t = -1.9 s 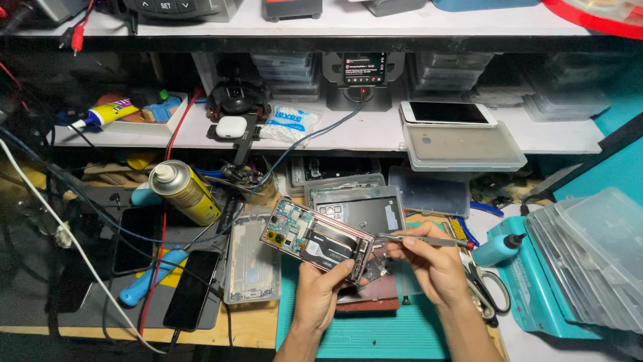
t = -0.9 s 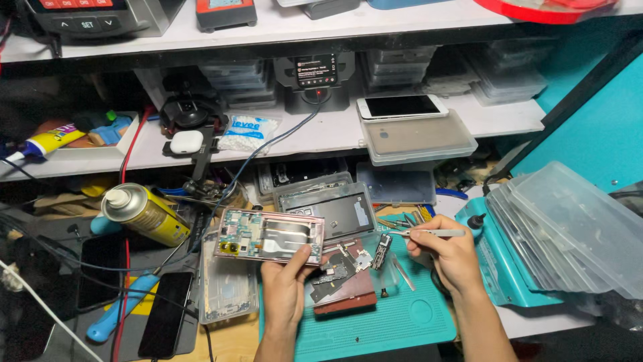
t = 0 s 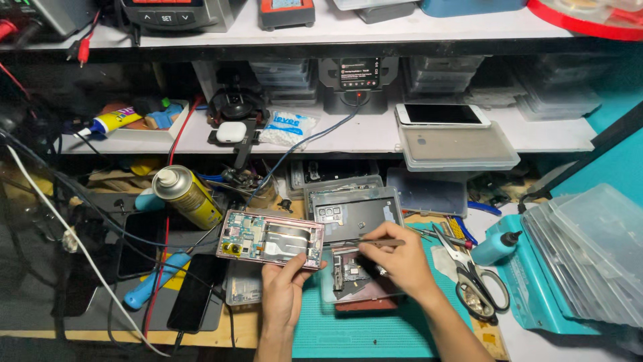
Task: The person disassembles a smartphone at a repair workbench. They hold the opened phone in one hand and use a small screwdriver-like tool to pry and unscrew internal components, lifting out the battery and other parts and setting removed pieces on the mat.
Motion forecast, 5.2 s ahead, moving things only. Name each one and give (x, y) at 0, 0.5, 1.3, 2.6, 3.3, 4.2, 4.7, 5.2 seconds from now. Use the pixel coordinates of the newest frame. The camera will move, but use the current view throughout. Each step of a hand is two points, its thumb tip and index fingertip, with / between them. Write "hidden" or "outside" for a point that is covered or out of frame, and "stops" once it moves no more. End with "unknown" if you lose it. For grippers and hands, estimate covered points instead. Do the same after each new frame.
opened pink smartphone: (270, 239) (309, 236) (311, 236) (342, 247) (335, 242) (330, 240) stops
metal tweezers: (374, 242) (400, 247) (390, 252) (389, 247) (392, 266) stops
flex cables with charging board: (287, 241) (325, 243) (327, 243) (348, 259) (341, 254) (338, 251) stops
left hand: (301, 253)/(307, 243) (339, 257)/(344, 247) (338, 258)/(345, 244) (354, 262)/(361, 252) (345, 256)/(357, 243) (340, 250)/(352, 240) stops
right hand: (362, 247)/(366, 243) (393, 251)/(394, 242) (385, 258)/(382, 247) (384, 255)/(379, 245) (387, 271)/(383, 264) stops

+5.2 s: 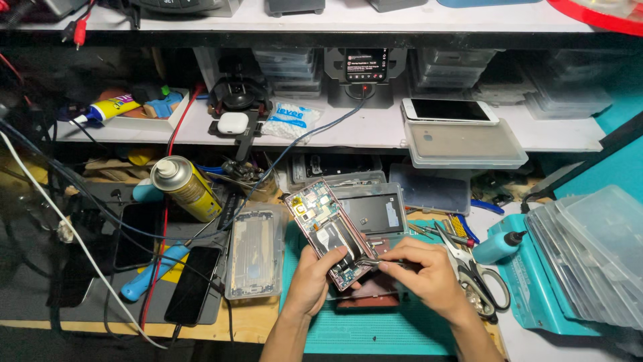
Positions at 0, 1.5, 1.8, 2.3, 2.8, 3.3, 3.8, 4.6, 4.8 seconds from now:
opened pink smartphone: (330, 234) (339, 238) (337, 238) (337, 237) (337, 238) (336, 235) (307, 229) (288, 243) (311, 243)
metal tweezers: (390, 263) (377, 271) (377, 271) (375, 275) (375, 274) (397, 264) (439, 259) (412, 249) (412, 246)
flex cables with charging board: (337, 245) (344, 248) (343, 248) (342, 248) (342, 252) (349, 249) (401, 232) (359, 270) (359, 270)
left hand: (341, 247)/(353, 237) (350, 246)/(360, 235) (350, 246)/(364, 243) (347, 246)/(361, 242) (342, 240)/(359, 239) (323, 229)/(358, 237) (297, 225)/(324, 219) (284, 239)/(305, 227) (307, 240)/(315, 224)
right hand: (385, 267)/(383, 259) (381, 271)/(382, 271) (380, 273)/(380, 274) (378, 273)/(380, 277) (378, 274)/(379, 275) (396, 266)/(396, 268) (443, 261)/(442, 261) (405, 253)/(409, 253) (407, 248)/(410, 247)

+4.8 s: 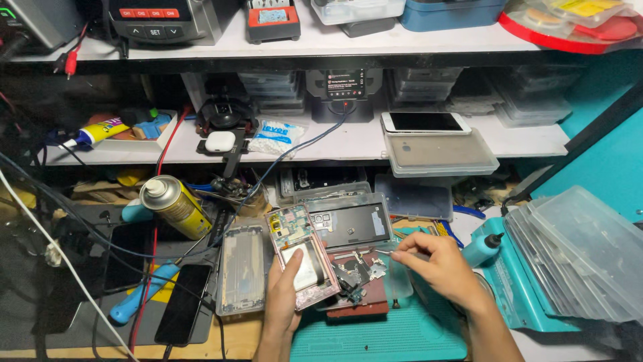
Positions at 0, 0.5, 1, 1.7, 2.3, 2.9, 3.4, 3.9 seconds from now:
opened pink smartphone: (302, 256) (332, 254) (342, 258) (351, 263) (351, 259) (336, 250) stops
metal tweezers: (402, 254) (393, 247) (396, 246) (385, 258) (397, 257) (394, 261) (393, 249) (406, 232)
left hand: (298, 253)/(306, 237) (330, 259)/(326, 231) (333, 253)/(337, 237) (347, 258)/(344, 246) (335, 257)/(344, 242) (339, 264)/(327, 233) (336, 258)/(328, 234) (333, 262)/(323, 226)
right hand: (396, 256)/(400, 256) (384, 250)/(383, 241) (388, 250)/(384, 237) (375, 259)/(375, 251) (381, 258)/(383, 250) (375, 273)/(383, 271) (389, 251)/(380, 244) (403, 243)/(401, 237)

